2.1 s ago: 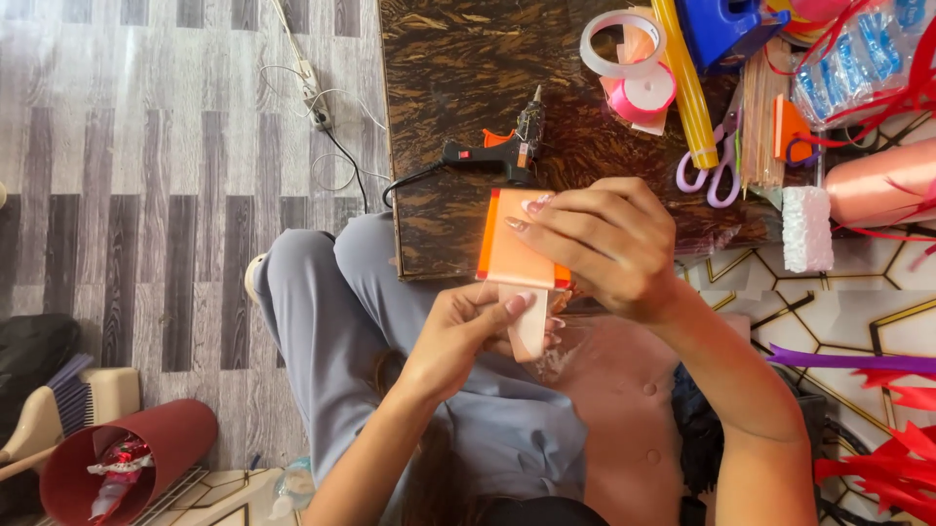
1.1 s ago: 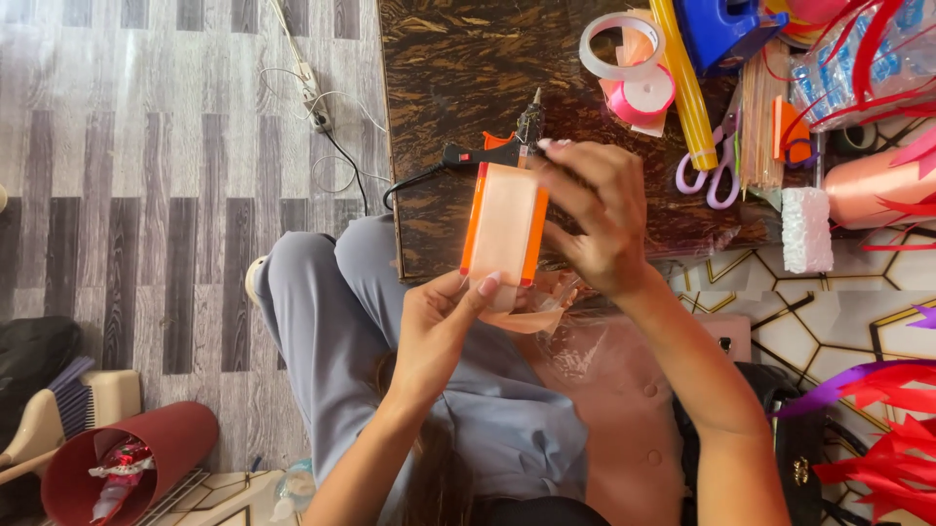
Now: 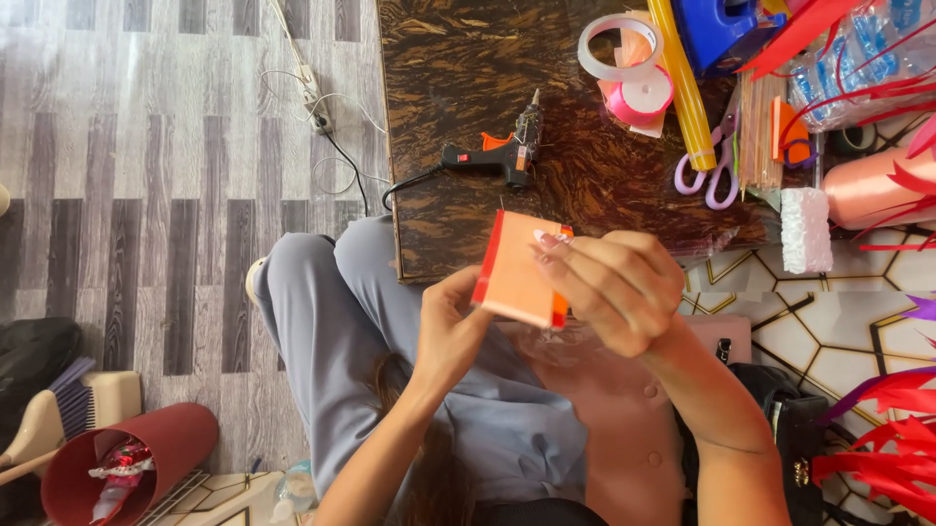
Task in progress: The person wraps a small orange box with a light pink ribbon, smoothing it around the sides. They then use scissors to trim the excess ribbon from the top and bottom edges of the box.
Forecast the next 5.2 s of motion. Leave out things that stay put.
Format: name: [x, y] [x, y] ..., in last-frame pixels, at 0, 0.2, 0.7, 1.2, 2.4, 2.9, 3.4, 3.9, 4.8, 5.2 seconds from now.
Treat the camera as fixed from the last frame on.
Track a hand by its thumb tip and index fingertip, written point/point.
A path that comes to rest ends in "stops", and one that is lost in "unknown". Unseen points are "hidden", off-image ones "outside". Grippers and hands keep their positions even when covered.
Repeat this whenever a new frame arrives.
small orange box: [524, 269] [516, 258] [509, 246] [532, 244] [719, 104] [734, 92] [736, 98] [561, 174] [506, 244] [498, 250]
light pink satin ribbon: [518, 292] [510, 293] [513, 310] [523, 296] [549, 237] [457, 277] [438, 310] [415, 305] [351, 319] [369, 326]
left hand: [512, 290]/[519, 270] [511, 300]/[520, 270] [509, 297]/[514, 271] [516, 287]/[515, 264] [425, 367]/[448, 354] [282, 409]/[294, 402] [231, 471]/[247, 422] [359, 342]/[318, 271] [502, 278]/[505, 281] [517, 320]/[513, 317]
right hand: [558, 292]/[534, 259] [538, 278]/[522, 250] [533, 287]/[512, 246] [536, 262]/[531, 219] [704, 124]/[724, 117] [718, 112]/[728, 125] [725, 121]/[733, 135] [552, 194]/[563, 172] [522, 262]/[512, 236] [517, 257]/[502, 246]

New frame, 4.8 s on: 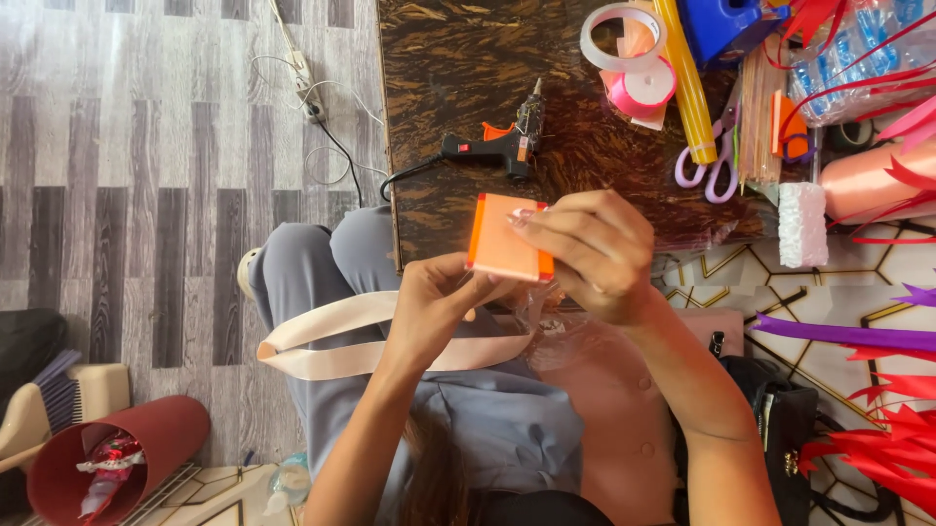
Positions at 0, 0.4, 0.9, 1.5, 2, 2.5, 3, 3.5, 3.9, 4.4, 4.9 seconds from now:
small orange box: [510, 238] [501, 244] [498, 241] [505, 253] [501, 251] [495, 240] [501, 238] [495, 234] [484, 229] [456, 203] [440, 205]
light pink satin ribbon: [351, 314] [369, 322] [367, 324] [367, 325] [490, 337] [484, 336] [477, 343] [480, 334] [479, 332] [465, 321] [458, 325]
lilac-handled scissors: [718, 149] [718, 149] [718, 149] [718, 149] [718, 149] [718, 149] [718, 149] [718, 149] [725, 147] [706, 170] [691, 227]
left hand: [505, 272]/[507, 276] [520, 316]/[516, 312] [497, 289]/[501, 305] [497, 278]/[499, 277] [503, 321]/[506, 307] [491, 299]/[492, 299] [497, 291]/[488, 286] [492, 279]/[495, 272] [485, 271]/[492, 275] [461, 247]/[467, 244] [445, 249]/[453, 247]
right hand: [528, 257]/[517, 230] [522, 252]/[506, 241] [515, 235]/[501, 230] [501, 265]/[491, 249] [521, 256]/[505, 242] [522, 228]/[515, 228] [504, 265]/[504, 259] [504, 259]/[502, 236] [704, 171]/[706, 166] [673, 219]/[708, 220] [679, 278]/[692, 280]

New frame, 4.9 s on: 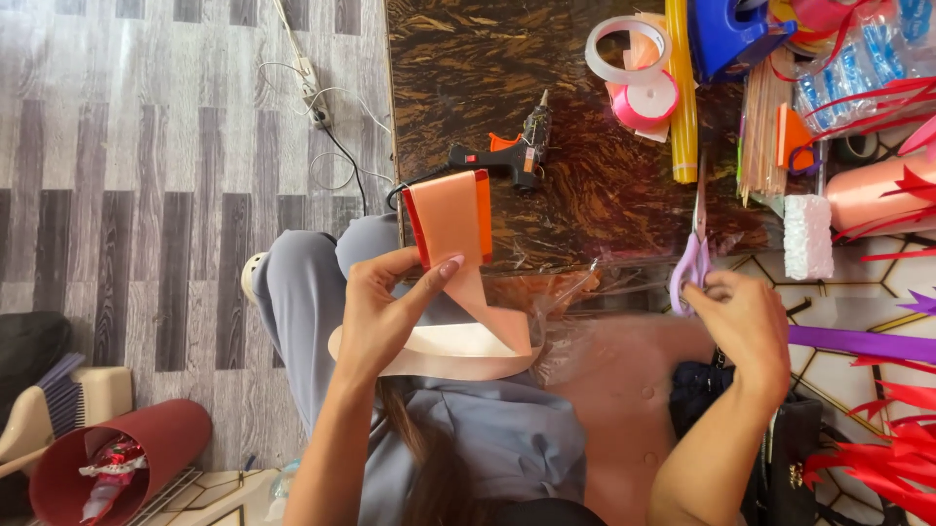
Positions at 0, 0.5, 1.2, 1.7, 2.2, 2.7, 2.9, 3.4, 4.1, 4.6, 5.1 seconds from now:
small orange box: [449, 219] [447, 223] [482, 228] [478, 215] [483, 211] [485, 212] [484, 211] [490, 217] [499, 222] [501, 268] [508, 271]
lilac-handled scissors: [698, 241] [757, 324] [606, 279] [587, 261] [581, 261] [584, 260] [579, 262] [575, 268] [630, 182] [592, 211] [579, 184]
left hand: [453, 263]/[461, 261] [454, 267]/[461, 267] [484, 271]/[491, 283] [485, 257]/[499, 259] [490, 255]/[502, 254] [493, 255]/[505, 256] [492, 256]/[504, 258] [495, 258]/[509, 268] [468, 245]/[469, 226] [443, 254]/[471, 238] [454, 287]/[441, 215]
right hand: [685, 291]/[698, 292] [747, 350]/[737, 329] [658, 344]/[681, 276] [643, 291]/[666, 258] [642, 268]/[660, 256] [655, 262]/[659, 253] [647, 271]/[659, 256] [617, 283]/[639, 272] [583, 260]/[588, 264] [519, 267]/[528, 229] [542, 285]/[549, 261]

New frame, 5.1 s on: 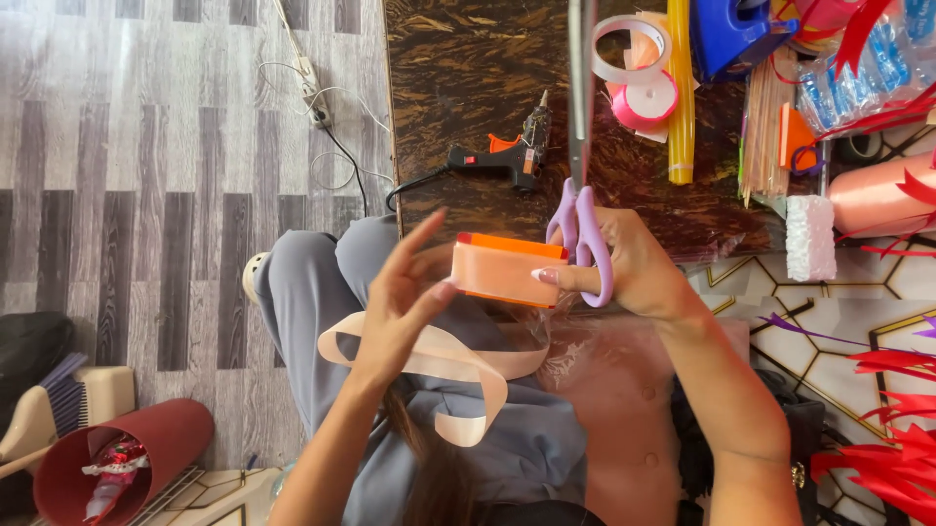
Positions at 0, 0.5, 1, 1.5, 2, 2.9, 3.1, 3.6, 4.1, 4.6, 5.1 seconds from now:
small orange box: [507, 270] [501, 290] [452, 234] [415, 205] [442, 215] [485, 249] [478, 248] [469, 247] [463, 246] [459, 244] [454, 243]
lilac-handled scissors: [578, 183] [543, 207] [569, 262] [504, 349] [496, 348] [553, 319] [560, 318] [549, 323] [540, 329] [537, 319] [530, 315]
left hand: [453, 287]/[440, 214] [484, 283]/[494, 297] [421, 235]/[454, 231] [392, 234]/[399, 213] [419, 239]/[438, 218] [448, 257]/[478, 236] [439, 253]/[472, 240] [429, 251]/[459, 244] [425, 243]/[447, 262] [421, 243]/[450, 260] [415, 243]/[440, 269]
right hand: [542, 284]/[549, 259] [531, 297]/[540, 268] [581, 374]/[568, 330] [553, 438]/[522, 413] [498, 444]/[504, 401] [651, 403]/[528, 402] [659, 399]/[549, 415] [618, 400]/[556, 418] [584, 403]/[539, 401] [590, 390]/[527, 413] [576, 383]/[532, 401]

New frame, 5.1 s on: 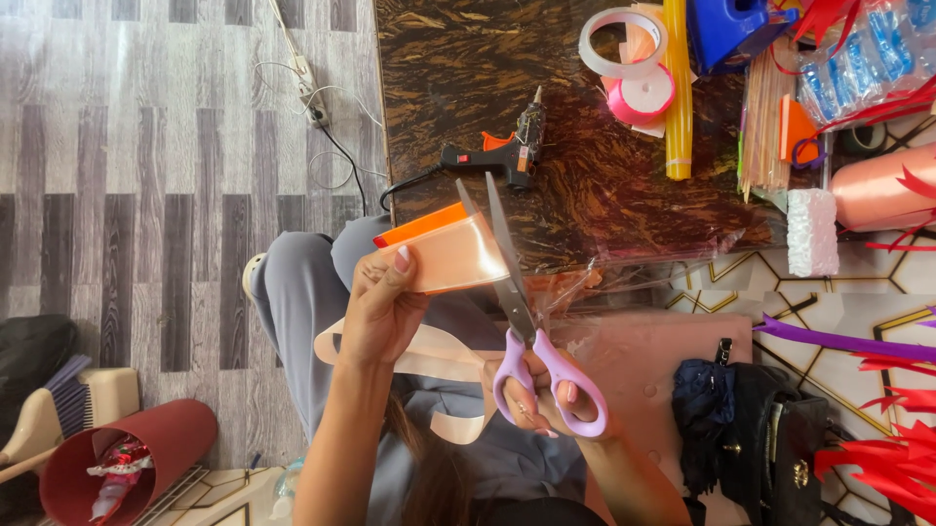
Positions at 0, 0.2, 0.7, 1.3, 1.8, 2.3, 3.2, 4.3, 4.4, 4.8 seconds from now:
small orange box: [445, 250] [442, 255] [443, 258] [444, 267] [453, 267] [498, 270] [495, 271] [525, 380] [530, 399] [569, 465]
lilac-handled scissors: [522, 321] [517, 324] [517, 331] [518, 325] [593, 298] [634, 203] [553, 215] [577, 248] [570, 258] [568, 307]
left hand: [405, 250]/[431, 276] [403, 254]/[417, 288] [404, 255]/[437, 265] [409, 266]/[443, 274] [415, 263]/[434, 284] [489, 262]/[477, 294] [486, 266]/[509, 269] [475, 335]/[558, 395] [479, 348]/[561, 412] [517, 443]/[556, 445]
right hand: [568, 392]/[526, 408] [564, 398]/[530, 420] [553, 407]/[521, 409] [561, 398]/[531, 424] [598, 375]/[572, 395] [538, 264]/[548, 251] [493, 285]/[500, 246] [536, 333]/[518, 324] [536, 334]/[516, 325] [534, 354]/[513, 342]

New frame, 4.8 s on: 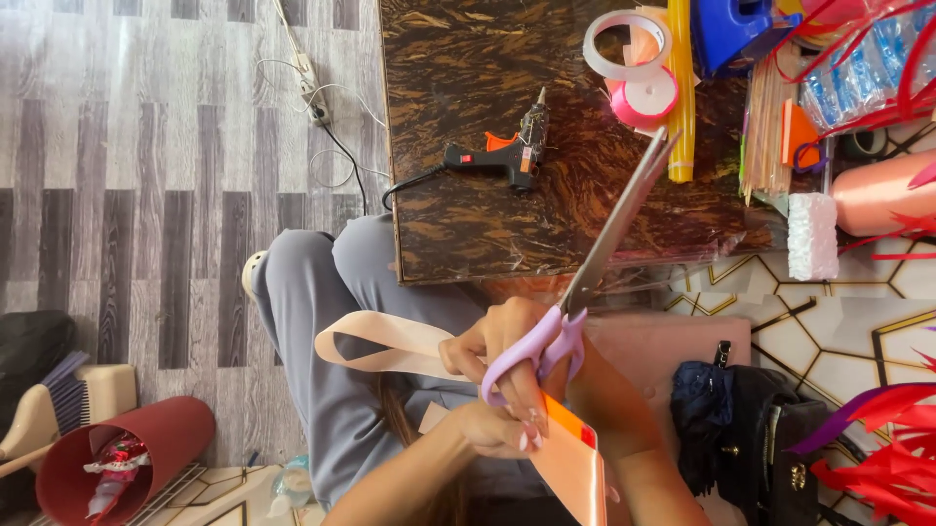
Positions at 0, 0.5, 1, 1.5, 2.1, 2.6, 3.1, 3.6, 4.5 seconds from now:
small orange box: [570, 460] [526, 375] [431, 196] [437, 206] [447, 211] [446, 209] [432, 210] [443, 210] [490, 243]
lilac-handled scissors: [572, 302] [578, 197] [602, 322] [510, 363] [513, 355] [497, 349] [507, 352] [522, 351] [552, 318]
left hand: [518, 439]/[556, 441] [507, 378]/[543, 383] [423, 220]/[456, 202] [434, 232]/[469, 226] [444, 235]/[483, 225] [444, 234]/[481, 225] [433, 237]/[465, 226] [439, 234]/[475, 223] [480, 264]/[501, 246]
right hand: [537, 349]/[517, 337] [504, 306]/[514, 292] [579, 434]/[565, 383] [505, 477]/[514, 415] [507, 466]/[516, 410] [484, 460]/[508, 382] [522, 474]/[530, 419] [552, 470]/[540, 419] [629, 410]/[546, 397]

